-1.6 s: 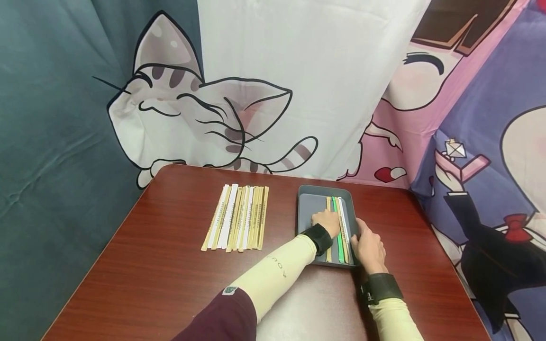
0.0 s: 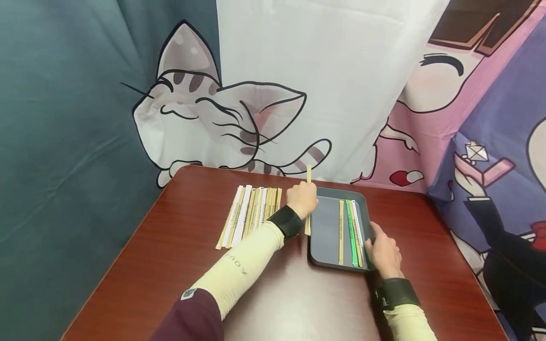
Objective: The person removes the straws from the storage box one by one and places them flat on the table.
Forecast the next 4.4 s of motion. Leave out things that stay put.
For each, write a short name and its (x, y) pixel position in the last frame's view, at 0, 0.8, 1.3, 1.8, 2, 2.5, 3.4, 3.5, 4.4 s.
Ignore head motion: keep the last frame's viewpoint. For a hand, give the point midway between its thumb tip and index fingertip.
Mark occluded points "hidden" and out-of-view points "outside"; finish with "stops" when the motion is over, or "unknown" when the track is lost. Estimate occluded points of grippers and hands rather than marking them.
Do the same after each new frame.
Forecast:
tan paper-wrapped straw: (309, 200) (283, 213) (282, 216) (279, 220) (278, 219) (276, 220) hidden hidden (276, 220)
left hand: (307, 197) (282, 209) (280, 211) (276, 215) (275, 215) (274, 215) (295, 198) (298, 197) (332, 203)

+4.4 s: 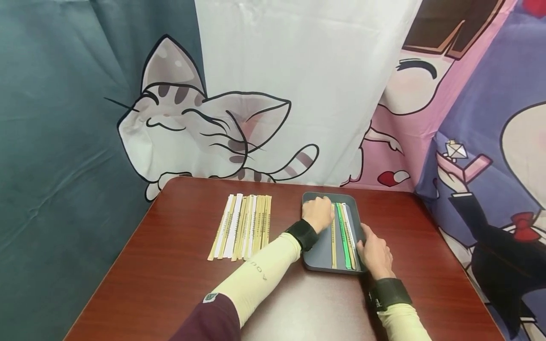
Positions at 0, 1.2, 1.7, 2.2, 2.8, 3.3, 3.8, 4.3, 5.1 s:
tan paper-wrapped straw: (334, 236) (331, 235) (330, 235) (328, 227) (303, 208) (276, 208) (271, 215) (270, 226) (270, 228)
left hand: (322, 206) (330, 225) (329, 223) (326, 218) (301, 199) (272, 198) (268, 204) (267, 213) (267, 216)

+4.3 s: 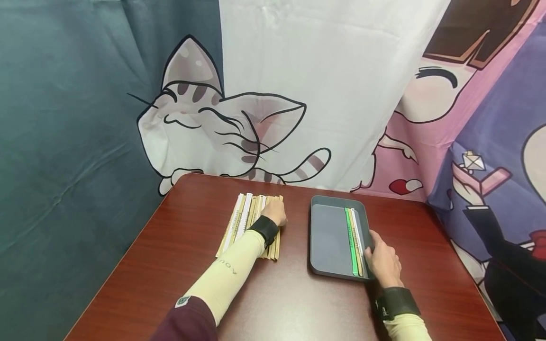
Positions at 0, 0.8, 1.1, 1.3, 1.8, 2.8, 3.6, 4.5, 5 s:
green wrapped straw: (352, 242) (352, 242) (352, 242) (352, 242) (352, 242) (352, 242) (349, 239) (345, 235) (332, 216)
left hand: (276, 214) (276, 217) (281, 207) (288, 201) (315, 200) (346, 226) (347, 229) (342, 227) (327, 207)

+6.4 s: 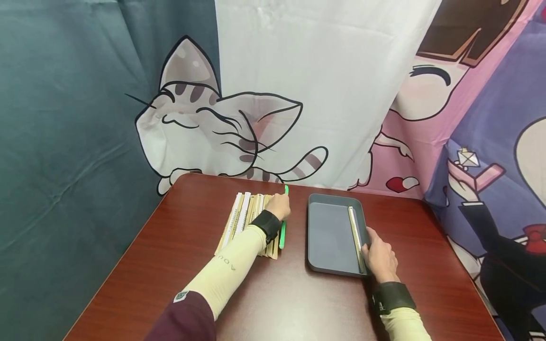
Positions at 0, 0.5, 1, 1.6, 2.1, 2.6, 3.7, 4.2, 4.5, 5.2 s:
left hand: (280, 207) (279, 212) (276, 215) (278, 210) (291, 202) (317, 201) (356, 225) (350, 228) stops

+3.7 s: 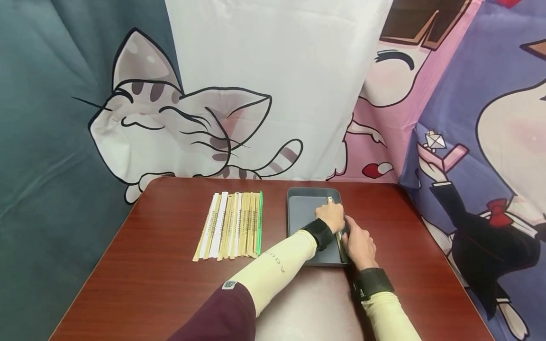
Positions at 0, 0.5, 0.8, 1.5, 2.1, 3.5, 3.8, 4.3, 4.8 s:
tan paper-wrapped straw: (336, 229) (335, 229) (332, 229) (328, 228) (306, 210) (265, 209) (264, 214) (263, 222) (262, 223)
left hand: (334, 216) (329, 220) (328, 220) (325, 221) (303, 207) (262, 203) (261, 208) (259, 215) (258, 217)

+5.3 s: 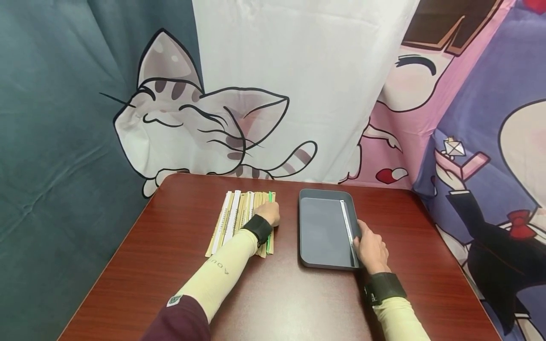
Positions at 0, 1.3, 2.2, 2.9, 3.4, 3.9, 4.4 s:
white paper-wrapped straw: (349, 233) (349, 233) (350, 233) (348, 233) (347, 232) (336, 217) (297, 200)
left hand: (270, 216) (327, 204) (344, 222) (344, 227) (344, 228) (331, 212) (293, 196)

